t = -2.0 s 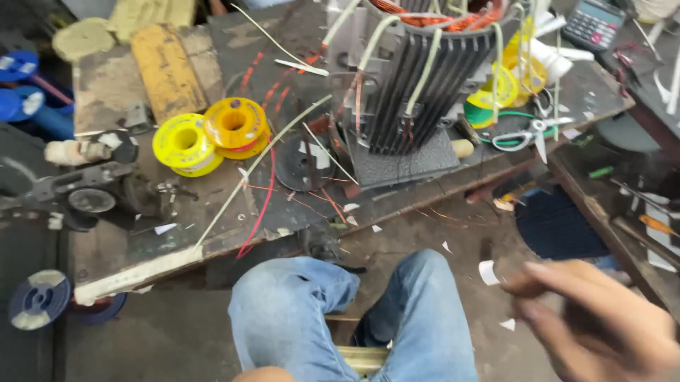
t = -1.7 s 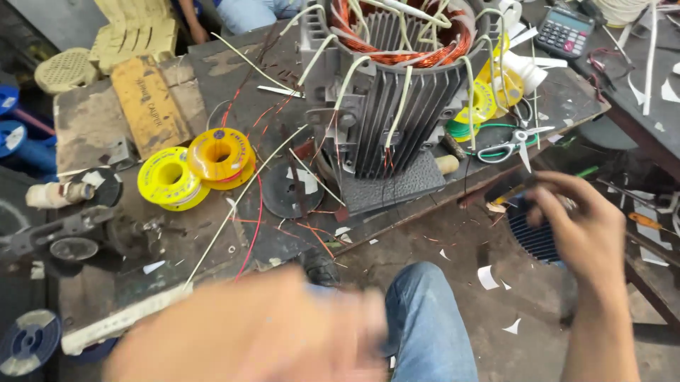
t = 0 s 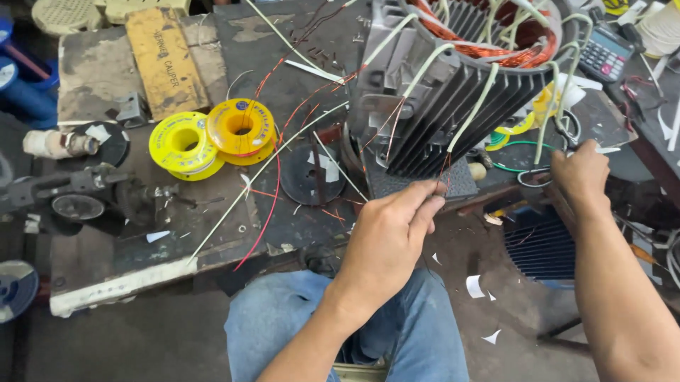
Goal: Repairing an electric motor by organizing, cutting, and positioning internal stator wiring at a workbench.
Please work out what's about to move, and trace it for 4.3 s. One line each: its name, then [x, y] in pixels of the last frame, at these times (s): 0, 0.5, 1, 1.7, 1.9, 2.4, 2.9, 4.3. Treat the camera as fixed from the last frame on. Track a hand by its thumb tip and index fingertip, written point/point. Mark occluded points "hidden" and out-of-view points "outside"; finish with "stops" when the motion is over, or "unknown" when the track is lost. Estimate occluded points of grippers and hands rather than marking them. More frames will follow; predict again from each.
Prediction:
black and grey handled scissors: [555, 161] [559, 175] [577, 183] [613, 288] [548, 251] [475, 190] [460, 209] [471, 161]
long copper lead wire with white sleeve: [444, 170] [447, 169] [440, 165] [450, 153] stops
thin copper lead wire with white sleeve: [396, 119] [396, 119] [396, 119] [410, 130] [418, 128] [420, 128] [419, 128] [424, 132]
left hand: [439, 204]/[444, 189] [439, 197]/[445, 196] [427, 190]/[420, 154] [386, 161]/[401, 152] [399, 172]/[414, 162] [402, 174]/[415, 162] [402, 183]/[401, 156] [389, 185]/[401, 159]
right hand: [562, 153]/[579, 156] [552, 155]/[573, 155] [564, 182]/[587, 156] [605, 248]/[618, 232] [515, 204]/[506, 186] [443, 170]/[440, 153] [466, 181]/[429, 161] [463, 144]/[445, 129]

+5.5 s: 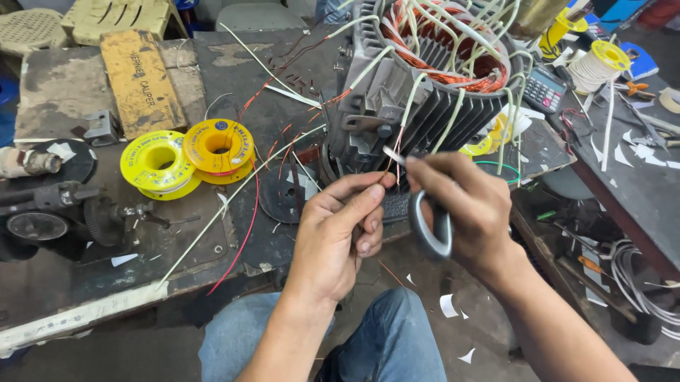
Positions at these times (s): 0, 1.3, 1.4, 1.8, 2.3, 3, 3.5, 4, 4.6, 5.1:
black and grey handled scissors: [428, 207] [602, 259] [569, 268] [480, 233] [489, 319] [525, 340] [478, 313] [475, 238] [469, 209] [466, 172]
long copper lead wire with white sleeve: [436, 149] [436, 149] [436, 149] [423, 197] [438, 218] [435, 201] [433, 214] [427, 221] [427, 220] [415, 220]
thin copper lead wire with white sleeve: [396, 149] [389, 158] [390, 161] [367, 136] stops
left hand: [381, 191]/[392, 179] [410, 211]/[411, 213] [411, 219]/[410, 221] [403, 243]/[403, 246] [361, 249]/[374, 235] [409, 262]/[422, 245] [419, 305]/[429, 298] [410, 302]/[421, 295] [395, 301]/[407, 288] [405, 302]/[411, 268]
right hand: [420, 201]/[411, 165] [544, 216]/[544, 195] [509, 207]/[520, 192] [434, 228]/[436, 204] [456, 313]/[443, 284] [483, 289]/[476, 274] [443, 313]/[433, 293] [450, 212]/[445, 200] [445, 177]/[444, 171] [435, 170]/[442, 168]

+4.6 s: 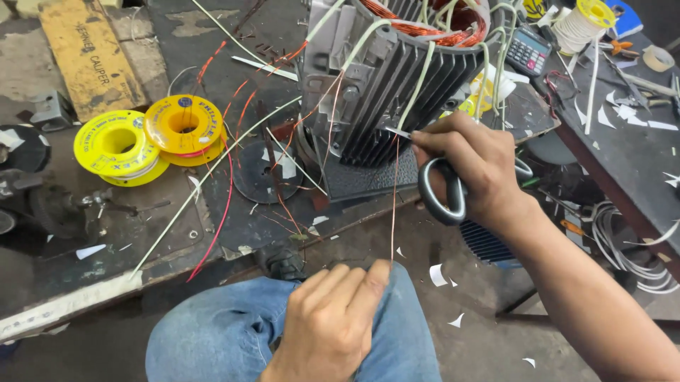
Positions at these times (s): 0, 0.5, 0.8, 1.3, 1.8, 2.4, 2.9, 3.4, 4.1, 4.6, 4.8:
black and grey handled scissors: [446, 178] [443, 139] [459, 141] [499, 139] [476, 166] [467, 276] [467, 224] [435, 312] [413, 269] [427, 188] [419, 223]
long copper lead wire with white sleeve: [395, 191] [386, 191] [397, 198] [411, 199] [400, 204] [401, 201] [401, 203] [396, 197] [381, 197] [381, 203] [380, 204]
left hand: [369, 278]/[382, 264] [381, 278]/[388, 243] [382, 295]/[392, 276] [414, 327]/[412, 321] [403, 305]/[401, 312] [404, 307]/[402, 302] [402, 306]/[395, 306] [353, 308]/[364, 299] [353, 312]/[364, 301] [351, 317]/[362, 301] [348, 317]/[359, 297]
right hand: [420, 145]/[420, 138] [410, 138]/[417, 135] [415, 141]/[420, 134] [446, 146]/[448, 137] [430, 163]/[441, 142] [431, 271]/[414, 247] [436, 210]/[424, 191] [399, 285]/[403, 269] [388, 236]/[395, 225] [409, 155]/[415, 150] [414, 211]/[400, 188]

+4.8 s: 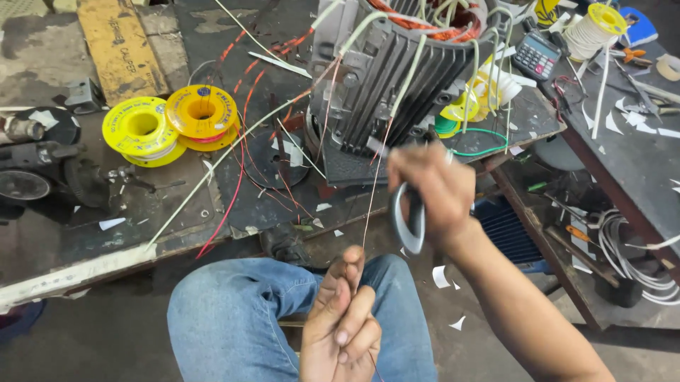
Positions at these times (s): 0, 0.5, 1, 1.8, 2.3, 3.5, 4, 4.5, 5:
black and grey handled scissors: [407, 196] [426, 211] [418, 275] [427, 259] [398, 186] [395, 260] [415, 173] [420, 177] [424, 200]
long copper lead wire with white sleeve: [374, 183] [367, 185] [374, 177] [379, 181] [385, 168] [376, 171] [372, 177] stops
left hand: [342, 286]/[352, 268] [338, 283]/[342, 268] [342, 275]/[359, 266] [365, 283]/[367, 273] [370, 269]/[365, 239] [351, 259]/[355, 257] [356, 266]/[362, 267] [350, 265]/[358, 268] [341, 257]/[356, 257]
right hand: [402, 183]/[392, 165] [390, 200]/[395, 200] [404, 285]/[379, 244] [406, 250]/[391, 230] [396, 155]/[388, 111] [382, 257]/[368, 238] [398, 143]/[406, 140] [403, 141]/[408, 140] [396, 172]/[396, 176]

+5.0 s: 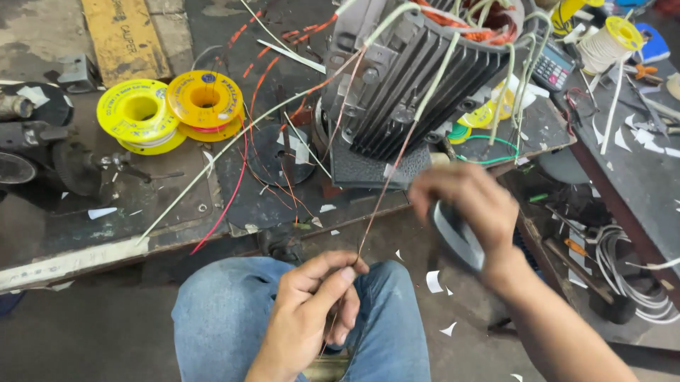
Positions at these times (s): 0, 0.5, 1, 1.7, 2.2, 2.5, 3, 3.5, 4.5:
black and grey handled scissors: [448, 221] [417, 257] [413, 229] [441, 181] [473, 180] [484, 180] [427, 281] [403, 255] [443, 260]
long copper lead wire with white sleeve: [385, 191] [385, 181] [387, 174] [394, 189] [405, 185] [403, 182] [393, 179] [383, 178] [386, 181]
left hand: [351, 271]/[366, 272] [336, 267]/[348, 248] [340, 268]/[355, 257] [385, 274]/[382, 246] [376, 277]/[369, 272] [370, 260]/[359, 251] [344, 252]/[352, 252] [333, 250]/[342, 251] [334, 259]/[343, 255]
right hand: [420, 187]/[419, 192] [413, 242]/[396, 218] [395, 205]/[397, 205] [418, 160]/[410, 146] [439, 164]/[432, 151] [447, 167]/[441, 149] [408, 267]/[397, 250] [383, 242]/[381, 230] [402, 226]/[406, 235]

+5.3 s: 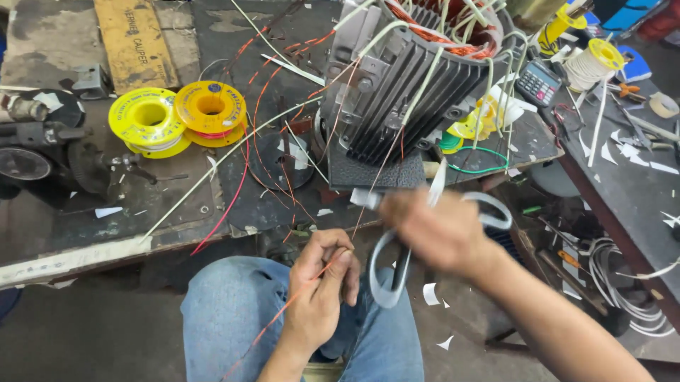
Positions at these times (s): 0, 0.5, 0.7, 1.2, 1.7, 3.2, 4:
black and grey handled scissors: [409, 233] [441, 176] [454, 186] [479, 194] [499, 192] [445, 177] [415, 246]
long copper lead wire with white sleeve: [380, 172] [376, 159] [391, 136] [378, 149] [384, 162] [385, 179] [383, 175]
left hand: [348, 252]/[350, 254] [298, 171]/[306, 191] [320, 109]/[288, 43] [294, 187]/[311, 163] [307, 226]/[332, 188] [355, 250]/[367, 237] [348, 246]/[359, 237]
right hand: [390, 220]/[385, 210] [408, 158]/[415, 129] [421, 166]/[423, 144] [441, 177]/[437, 154] [457, 178]/[455, 157] [425, 151]/[419, 133] [391, 223]/[382, 204]

